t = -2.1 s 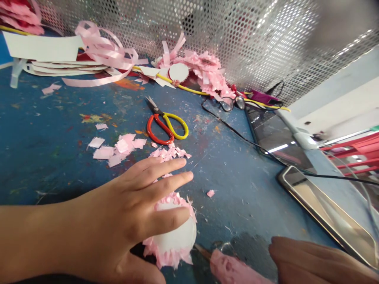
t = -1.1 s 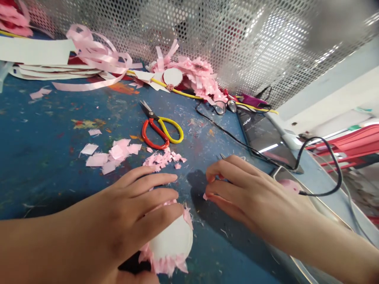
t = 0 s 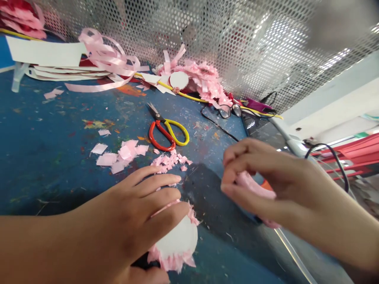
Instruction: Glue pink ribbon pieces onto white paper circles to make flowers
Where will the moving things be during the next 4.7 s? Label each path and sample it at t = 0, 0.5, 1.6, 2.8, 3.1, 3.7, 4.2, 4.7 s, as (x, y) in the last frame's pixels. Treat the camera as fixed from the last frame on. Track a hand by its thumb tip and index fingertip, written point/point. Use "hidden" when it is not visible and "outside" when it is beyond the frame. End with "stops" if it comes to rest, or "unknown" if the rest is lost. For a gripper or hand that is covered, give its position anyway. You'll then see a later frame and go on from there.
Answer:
small pink ribbon piece: hidden (185, 159) (185, 179) (167, 180) (164, 179) (165, 192) (194, 210) (192, 234)
left hand: (165, 254)/(190, 213) (161, 250)/(188, 213) (177, 175)/(181, 173) (168, 168)/(165, 170) (167, 172)/(159, 168) (171, 183)/(152, 152) (170, 180)/(154, 164) (169, 172)/(157, 167)
right hand: (216, 183)/(218, 189) (191, 157)/(191, 162) (196, 178)/(197, 187) (179, 189)/(173, 189) (169, 188)/(172, 188) (173, 196)/(178, 211) (205, 205)/(203, 223) (205, 232)/(197, 241)

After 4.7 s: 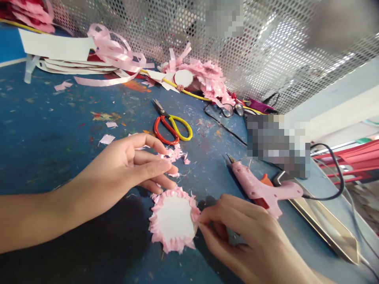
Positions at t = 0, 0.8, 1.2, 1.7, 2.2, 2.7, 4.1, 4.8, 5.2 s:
white paper circle with pink ribbon petals: (174, 219) (174, 219) (174, 219) (174, 219) (174, 219) (174, 219) (177, 228) (176, 218) (177, 219)
small pink ribbon piece: hidden (176, 177) (187, 192) (195, 221) hidden hidden hidden hidden hidden
small pink ribbon piece: hidden hidden hidden (172, 174) (169, 172) (191, 196) hidden hidden hidden
left hand: (177, 160)/(165, 156) (182, 179)/(179, 166) (179, 190)/(173, 175) (170, 157)/(162, 154) (162, 161)/(169, 165) (166, 195)/(177, 188) (163, 238)/(201, 203) (151, 241)/(178, 187) (152, 240)/(179, 186)
right hand: (208, 218)/(200, 226) (188, 183)/(182, 181) (201, 195)/(196, 202) (208, 220)/(202, 233) (183, 171)/(181, 175) (200, 195)/(204, 211) (199, 205)/(189, 179) (193, 207)/(184, 177) (183, 190)/(184, 185)

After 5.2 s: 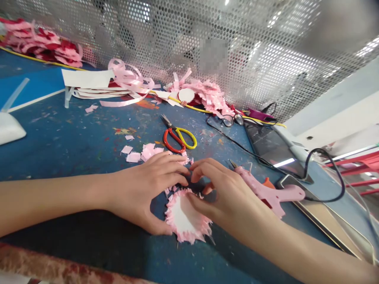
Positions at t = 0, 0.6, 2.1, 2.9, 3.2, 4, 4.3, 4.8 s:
pink hot glue gun: (266, 192) (266, 192) (266, 192) (266, 192) (266, 192) (273, 230) (268, 231) (256, 242)
white paper circle with pink ribbon petals: (188, 215) (189, 212) (220, 175) (186, 184) (180, 179) (178, 183) (179, 186) (181, 185)
left hand: (168, 232)/(188, 188) (170, 234)/(185, 189) (168, 151)/(171, 156) (190, 179)/(177, 176) (183, 173)/(178, 171) (182, 177)/(174, 177) (183, 179)/(176, 180) (185, 177)/(181, 177)
right hand: (192, 191)/(192, 186) (197, 177)/(198, 186) (222, 173)/(228, 166) (265, 179)/(256, 170) (277, 198)/(252, 175) (264, 218)/(250, 216) (262, 218)/(245, 219) (270, 219)/(247, 224)

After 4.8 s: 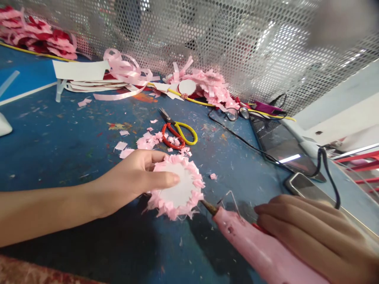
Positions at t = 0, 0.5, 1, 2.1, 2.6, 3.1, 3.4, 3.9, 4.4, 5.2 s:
pink hot glue gun: (264, 254) (274, 204) stops
white paper circle with pink ribbon petals: (177, 185) (172, 174) (174, 178) (177, 191) (177, 191) (176, 193) (176, 191) (175, 192) (173, 190) (177, 184)
left hand: (181, 177)/(177, 177) (181, 169)/(172, 165) (179, 172)/(169, 172) (184, 188)/(172, 186) (183, 190)/(171, 186) (184, 190)/(172, 185) (184, 185)/(166, 183) (185, 189)/(176, 185) (180, 185)/(166, 183) (186, 183)/(173, 179)
right hand: (282, 227)/(252, 231) (290, 189)/(283, 186) (224, 179)/(221, 184) (204, 199)/(181, 146) (305, 106)/(311, 173) (230, 148)/(230, 151) (306, 119)/(314, 129) outside outside outside

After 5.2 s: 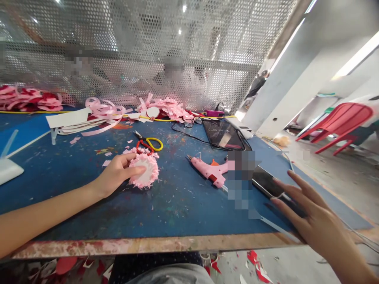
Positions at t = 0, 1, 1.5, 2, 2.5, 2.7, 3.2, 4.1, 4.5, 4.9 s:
pink hot glue gun: (210, 170) (210, 170) (197, 178) (185, 180) (187, 179) (187, 181) (190, 181) (192, 183) (197, 178) (203, 156)
white paper circle with pink ribbon petals: (143, 170) (153, 160) (154, 156) (153, 159) (152, 160) (152, 160) (152, 160) (151, 159) (149, 157) (134, 157)
left hand: (146, 167)/(141, 168) (156, 163)/(153, 155) (155, 157)/(153, 152) (153, 160)/(147, 164) (153, 160)/(145, 164) (153, 160)/(144, 164) (153, 159)/(147, 163) (153, 157)/(141, 163) (149, 157)/(147, 159) (136, 155)/(134, 157)
right hand: (273, 198)/(271, 178) (227, 168)/(210, 153) (202, 162)/(193, 161) (193, 167)/(186, 170) (192, 167)/(190, 173) (192, 168)/(191, 175) (195, 169)/(195, 178) (195, 172)/(197, 181) (199, 168)/(189, 166) (209, 152)/(197, 148)

